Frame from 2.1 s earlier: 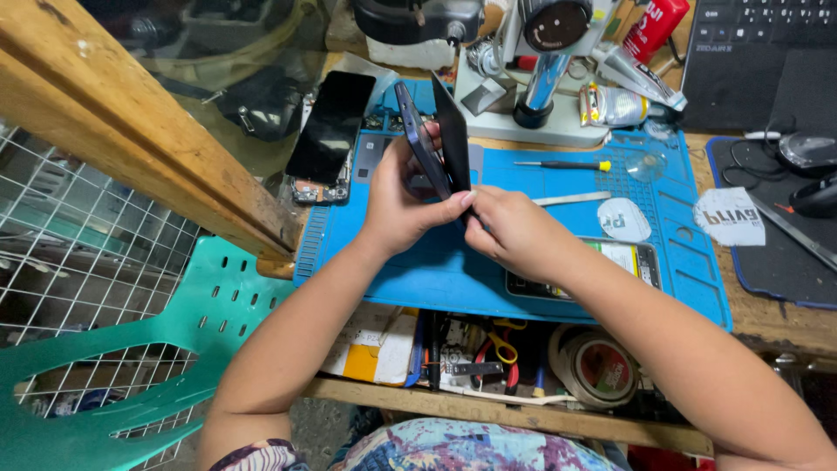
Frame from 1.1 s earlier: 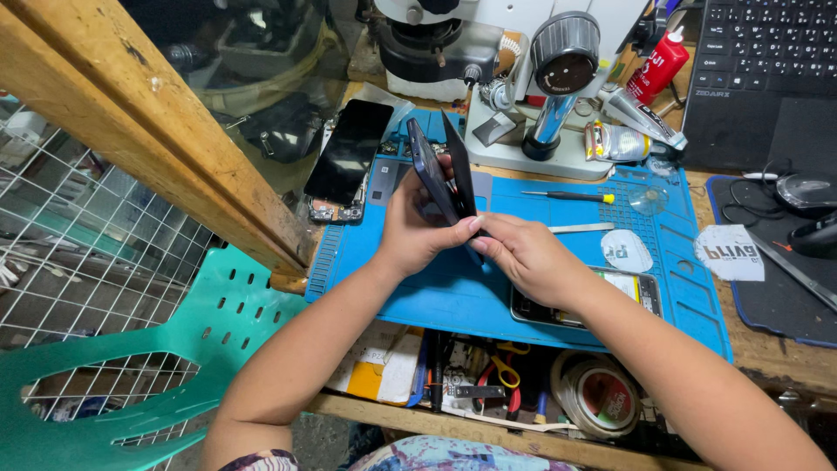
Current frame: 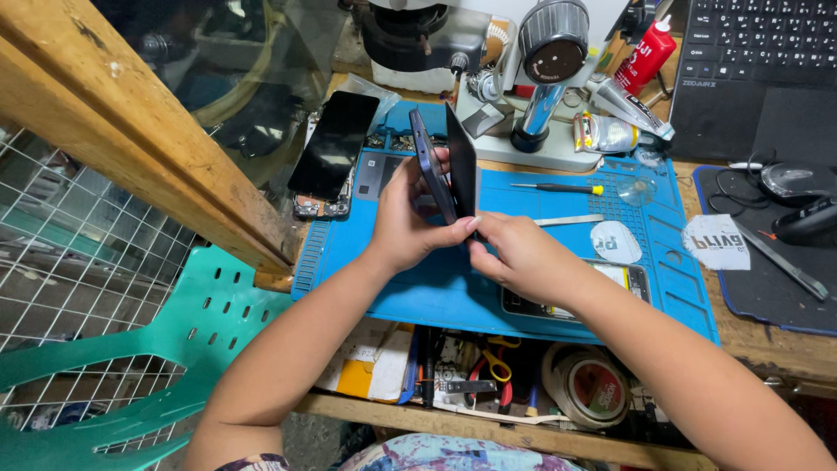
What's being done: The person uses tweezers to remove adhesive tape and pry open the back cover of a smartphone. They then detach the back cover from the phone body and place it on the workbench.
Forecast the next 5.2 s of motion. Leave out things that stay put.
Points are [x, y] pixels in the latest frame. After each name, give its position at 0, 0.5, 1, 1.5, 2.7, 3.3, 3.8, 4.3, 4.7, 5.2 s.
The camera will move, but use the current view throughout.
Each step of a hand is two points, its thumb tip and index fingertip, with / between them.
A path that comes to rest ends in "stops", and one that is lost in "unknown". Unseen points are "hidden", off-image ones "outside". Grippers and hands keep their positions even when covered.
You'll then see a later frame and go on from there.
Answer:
dark blue smartphone body: [433, 173] [435, 172] [437, 172] [437, 173] [440, 178] [442, 180] [441, 182] [432, 184] [434, 202] [444, 229]
dark gray phone back cover: [462, 161] [463, 160] [467, 160] [471, 163] [479, 169] [483, 170] [485, 173] [490, 166] [494, 176] [545, 177]
left hand: [473, 225]/[446, 153] [474, 225]/[447, 152] [474, 227]/[450, 153] [472, 230]/[450, 154] [472, 236]/[459, 158] [472, 235]/[459, 156] [470, 242]/[461, 158] [469, 244]/[456, 156] [473, 261]/[455, 165] [483, 277]/[469, 186]
right hand: [470, 249]/[464, 237] [471, 249]/[472, 241] [474, 248]/[478, 243] [474, 248]/[479, 243] [478, 249]/[470, 236] [479, 248]/[468, 235] [488, 248]/[480, 239] [510, 218]/[490, 193] [508, 214]/[508, 197] [538, 206]/[541, 195]

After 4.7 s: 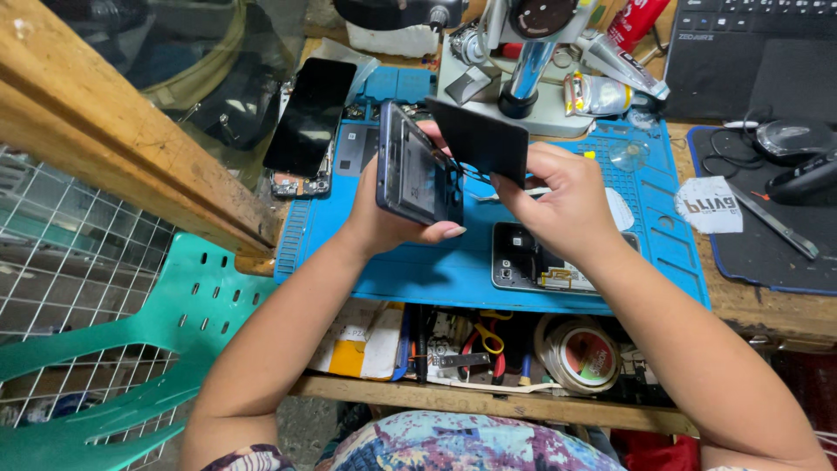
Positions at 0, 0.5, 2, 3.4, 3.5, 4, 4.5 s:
dark blue smartphone body: [418, 173] [428, 201] [444, 219] [439, 250] [447, 256] [485, 300] [504, 323]
dark gray phone back cover: [480, 141] [534, 140] [628, 126] [548, 169] stops
left hand: [461, 233]/[439, 131] [472, 249]/[453, 153] [478, 241]/[464, 198] [479, 304]/[424, 180] [465, 248]/[443, 172] [461, 279]/[497, 275] [483, 321]/[516, 303]
right hand: [497, 182]/[496, 164] [527, 172]/[531, 160] [634, 148]/[638, 141] [535, 236]/[525, 192] [542, 245]/[533, 200] [580, 292]/[567, 238] [605, 305]/[592, 239]

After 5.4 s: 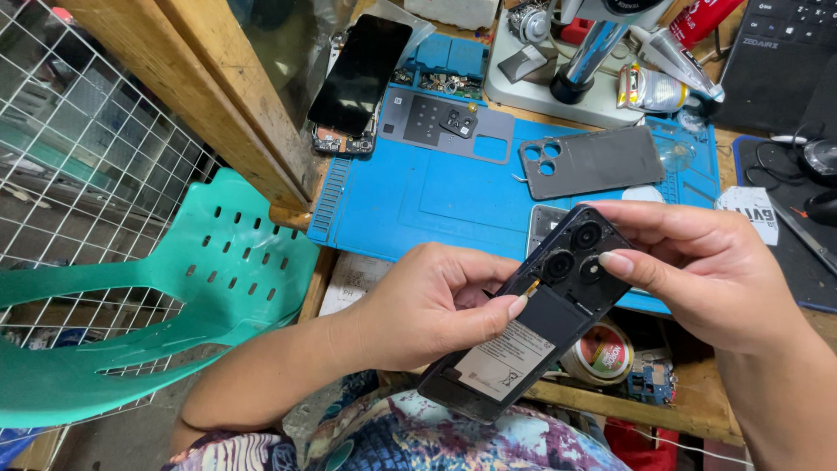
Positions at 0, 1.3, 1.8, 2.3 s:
dark blue smartphone body: [530, 311] [448, 247] [447, 230] [407, 222]
dark gray phone back cover: [591, 162] [596, 164] [586, 145] [458, 202]
left hand: [517, 313]/[552, 293] [425, 215]/[444, 214] [417, 208]/[437, 204] [393, 209]/[414, 183]
right hand: [615, 263]/[591, 216] [589, 201]/[582, 126] [590, 153]/[607, 93] [453, 195]/[473, 119]

